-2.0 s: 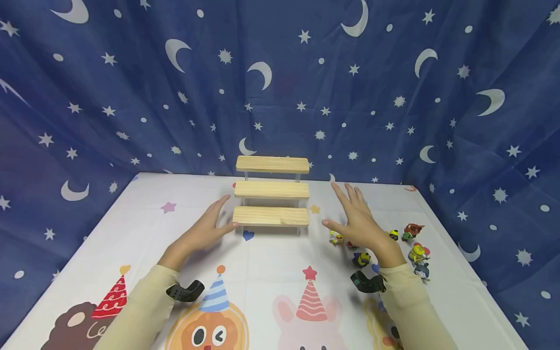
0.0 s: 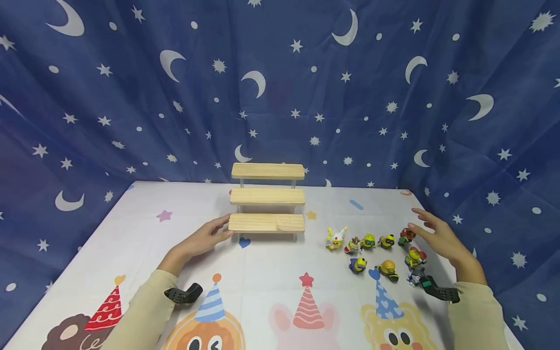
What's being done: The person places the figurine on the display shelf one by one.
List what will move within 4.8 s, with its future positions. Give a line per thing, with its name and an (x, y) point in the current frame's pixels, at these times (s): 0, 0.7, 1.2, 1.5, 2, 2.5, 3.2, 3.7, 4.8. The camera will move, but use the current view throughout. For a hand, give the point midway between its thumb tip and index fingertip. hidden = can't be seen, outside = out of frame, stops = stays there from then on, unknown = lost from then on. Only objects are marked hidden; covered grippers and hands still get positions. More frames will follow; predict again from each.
brown fox figurine in green shirt: (406, 236) (405, 236) (405, 236) (404, 232) (398, 218) (388, 215) (370, 214) (345, 206) (310, 184)
right hand: (408, 217) (408, 230) (403, 232) (401, 227) (401, 214) (391, 211) (371, 208) (346, 200) (312, 176)

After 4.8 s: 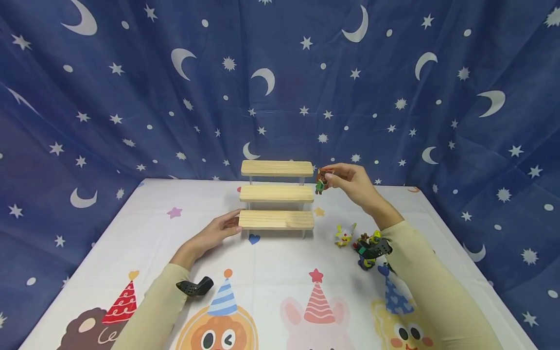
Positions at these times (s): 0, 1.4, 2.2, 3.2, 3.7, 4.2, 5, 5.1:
brown fox figurine in green shirt: (322, 181) (275, 159) (257, 154) (251, 157) stops
right hand: (322, 173) (276, 150) (258, 145) (250, 150) stops

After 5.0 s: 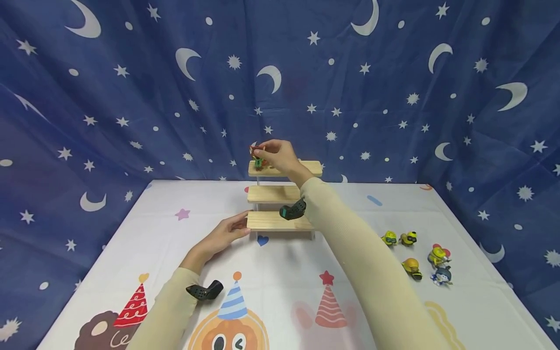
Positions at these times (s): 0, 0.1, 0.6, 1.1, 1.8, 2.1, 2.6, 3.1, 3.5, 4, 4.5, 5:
right hand: (255, 151) (255, 151) (254, 151) (257, 148) (274, 156) (290, 165) (319, 185) (343, 209) (353, 220) (360, 224) (361, 228) (358, 232)

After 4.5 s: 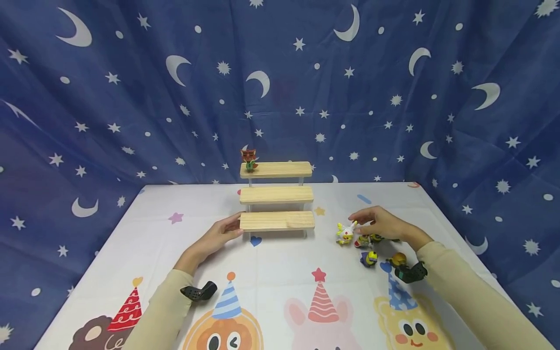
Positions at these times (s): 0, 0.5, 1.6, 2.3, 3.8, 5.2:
white and yellow long-eared figurine: (346, 234) (345, 234) (332, 212) (315, 190) (274, 160) (276, 160)
right hand: (351, 225) (349, 230) (337, 205) (320, 186) (279, 153) (279, 152)

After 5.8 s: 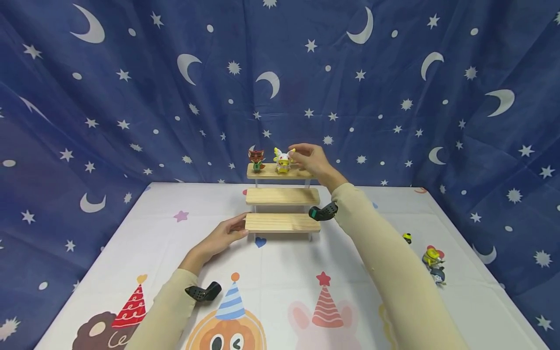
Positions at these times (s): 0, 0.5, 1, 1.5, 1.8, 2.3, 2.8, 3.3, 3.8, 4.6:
right hand: (289, 151) (304, 149) (318, 154) (334, 175) (348, 181) (373, 197) (394, 219) (413, 243) (433, 258) (437, 264)

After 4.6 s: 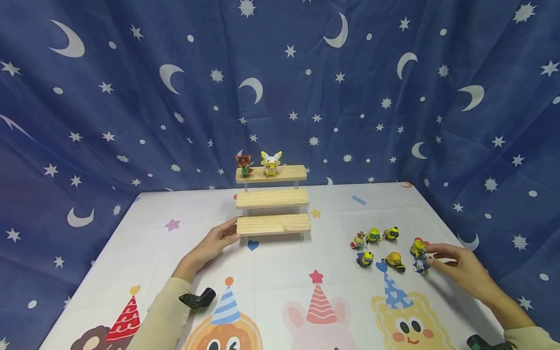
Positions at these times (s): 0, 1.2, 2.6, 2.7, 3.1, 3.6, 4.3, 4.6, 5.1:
dark gray and white figurine: (421, 263) (418, 251) (376, 187) (371, 185) (360, 181) (344, 176) (313, 171) (310, 168) (298, 166)
right hand: (424, 254) (421, 245) (379, 180) (373, 177) (360, 173) (344, 168) (315, 161) (312, 159) (301, 155)

